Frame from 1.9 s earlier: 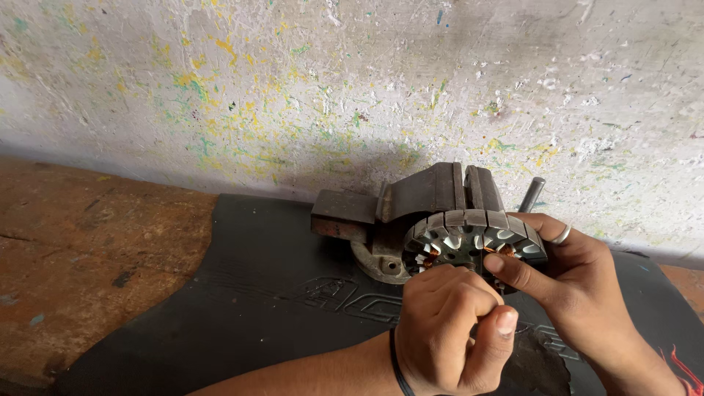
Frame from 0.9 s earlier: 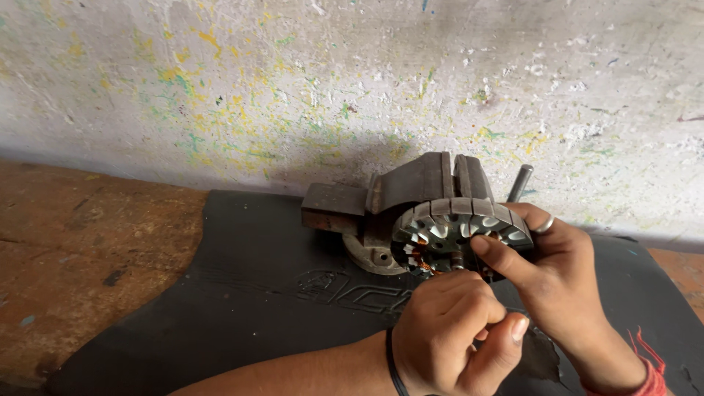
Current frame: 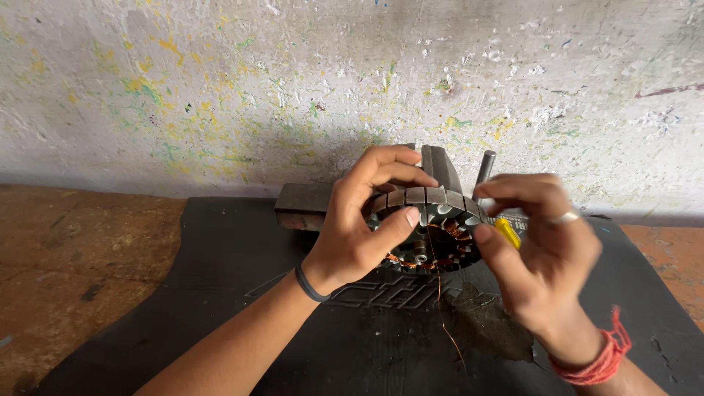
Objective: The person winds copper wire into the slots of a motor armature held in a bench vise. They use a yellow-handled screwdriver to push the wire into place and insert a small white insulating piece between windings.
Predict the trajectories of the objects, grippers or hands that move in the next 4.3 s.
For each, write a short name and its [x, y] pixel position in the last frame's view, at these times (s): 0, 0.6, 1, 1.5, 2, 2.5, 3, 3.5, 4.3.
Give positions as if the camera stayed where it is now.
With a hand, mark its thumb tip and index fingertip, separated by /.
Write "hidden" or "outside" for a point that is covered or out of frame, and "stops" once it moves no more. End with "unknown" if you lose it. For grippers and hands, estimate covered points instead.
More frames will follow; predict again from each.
thin copper wire strand: [439, 291] [427, 285] [455, 312] [434, 302] [437, 311] [536, 307] [547, 282] [551, 287] [534, 224]
left hand: [413, 216]/[414, 162] [413, 223]/[426, 175] [413, 224]/[428, 182] [432, 232]/[429, 178] [418, 228]/[432, 183] [443, 238]/[432, 183] [449, 239]/[446, 188] [430, 241]/[472, 234] [432, 236]/[475, 230]
right hand: [487, 227]/[497, 197] [436, 275]/[428, 245] [436, 269]/[439, 259] [416, 394]/outside [444, 263]/[438, 249] [510, 228]/[520, 222] [531, 216]/[552, 213] [535, 213]/[556, 215] [571, 240]/[588, 239]

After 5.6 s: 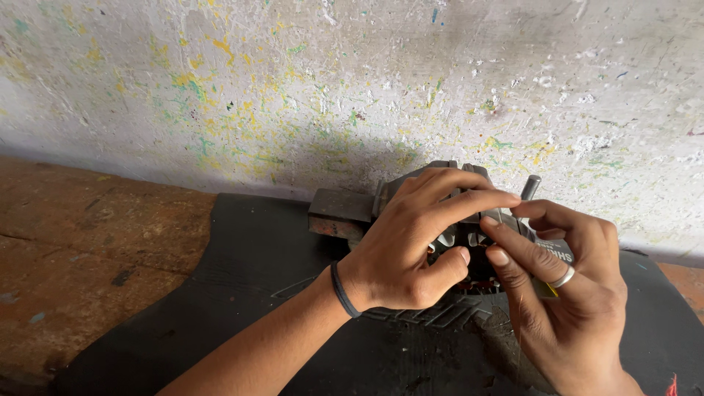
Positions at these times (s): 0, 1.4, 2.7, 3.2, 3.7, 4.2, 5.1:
thin copper wire strand: [517, 324] [510, 317] [469, 305] [444, 318] [435, 327] [435, 327] [426, 317]
left hand: [462, 266]/[500, 207] [448, 248]/[473, 210] [486, 255]/[473, 221] [481, 258]/[472, 222] [470, 243]/[470, 212] [468, 247]/[468, 215] [447, 245]/[463, 215]
right hand: [488, 251]/[493, 219] [489, 260]/[499, 241] [441, 321]/[455, 319] outside/[409, 392] [540, 244]/[555, 184] [489, 252]/[527, 195] [475, 270]/[464, 254]

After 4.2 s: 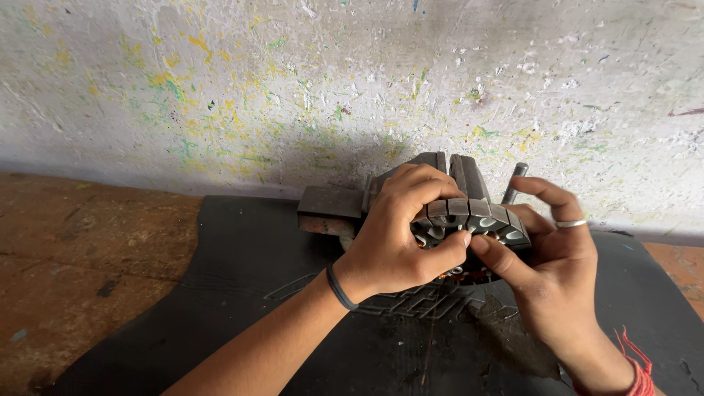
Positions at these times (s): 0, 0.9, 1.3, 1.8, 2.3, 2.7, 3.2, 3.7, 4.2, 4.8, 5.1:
thin copper wire strand: [431, 324] [421, 315] [453, 306] [472, 323] [518, 313] [551, 268] [531, 273] [522, 259] [484, 246] [473, 241] [472, 241]
left hand: [461, 241]/[459, 209] [439, 240]/[454, 209] [465, 246]/[455, 208] [444, 235]/[451, 210] [472, 248]/[457, 211] [474, 248]/[461, 210] [519, 329]/[465, 308] [519, 289]/[492, 298] [499, 254]/[471, 245] [487, 253]/[468, 252] [483, 251]/[468, 252]
right hand: [482, 245]/[517, 185] [468, 264]/[457, 249] [428, 373]/[441, 375] [496, 280]/[472, 255] [516, 301]/[526, 293] [546, 228]/[559, 218] [525, 222]/[543, 215] [529, 227]/[552, 217] [497, 250]/[512, 215] [503, 238]/[530, 210] [490, 242]/[509, 207]

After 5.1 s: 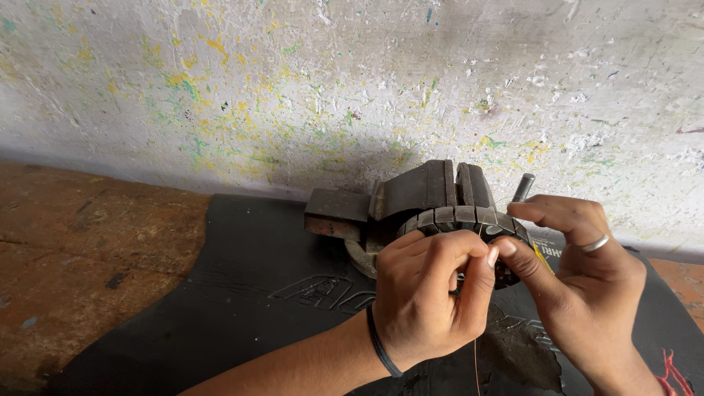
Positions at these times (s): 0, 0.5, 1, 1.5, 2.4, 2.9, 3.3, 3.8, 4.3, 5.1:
thin copper wire strand: [484, 242] [472, 342] [474, 366] [486, 272] [491, 295] [504, 326] [516, 355] [565, 338] [508, 297] [475, 278]
left hand: [495, 252]/[480, 253] [480, 241]/[465, 232] [486, 270]/[477, 268] [505, 315]/[498, 319] [545, 378]/[507, 370] unknown
right hand: [499, 246]/[520, 212] [491, 246]/[483, 213] [496, 247]/[488, 213] [496, 249]/[490, 230] [484, 252]/[485, 235] [472, 254]/[483, 223] [475, 262]/[492, 246] [503, 281]/[522, 269] [495, 311]/[517, 305] [490, 263]/[497, 242]

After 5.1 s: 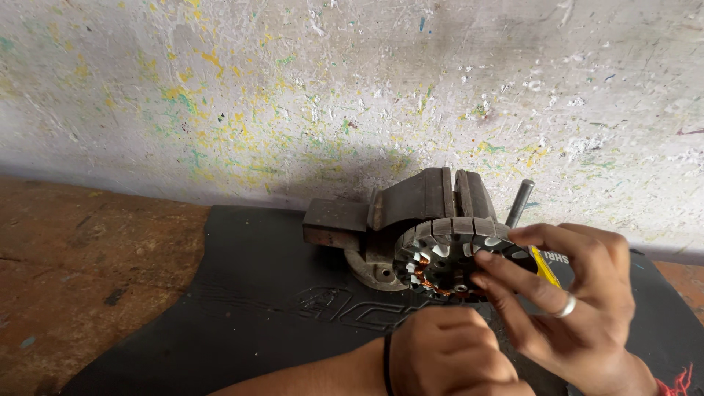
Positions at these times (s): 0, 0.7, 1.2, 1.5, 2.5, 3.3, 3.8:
thin copper wire strand: [471, 291] [496, 278] [509, 269] [496, 254] [451, 249] [480, 292] [477, 292]
left hand: [498, 391]/[509, 384] [479, 287]/[476, 278] [480, 281]/[474, 273] [476, 273]/[469, 264] [454, 263]/[448, 257] [500, 332]/[494, 327] [513, 351]/[491, 351]
right hand: [485, 276]/[491, 257] [518, 278]/[523, 267] [522, 251]/[545, 249] [509, 250]/[524, 235] [491, 273]/[491, 222] [499, 263]/[488, 233] [490, 268]/[487, 237]

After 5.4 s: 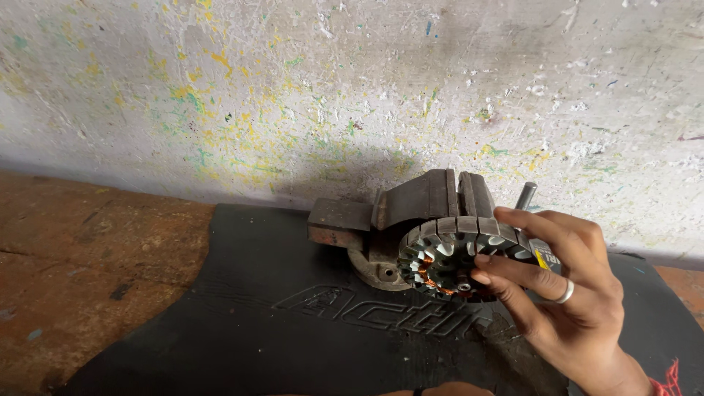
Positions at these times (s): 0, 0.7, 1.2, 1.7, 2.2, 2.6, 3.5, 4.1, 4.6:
thin copper wire strand: [486, 324] [491, 281] [502, 255] [497, 247] [471, 263] [478, 274] [482, 298] [488, 302] [498, 320]
left hand: outside [482, 276]/[490, 260] [474, 273]/[486, 254] [469, 272]/[485, 251] [456, 267]/[462, 257] [479, 294]/[476, 287] [524, 356]/[514, 357] [532, 393]/[537, 388] outside
right hand: [478, 276]/[487, 256] [516, 280]/[529, 267] [532, 254]/[562, 248] [509, 251]/[522, 221] [493, 265]/[496, 220] [493, 264]/[492, 222] [496, 271]/[493, 235] [492, 262]/[491, 242] [486, 259]/[486, 247]

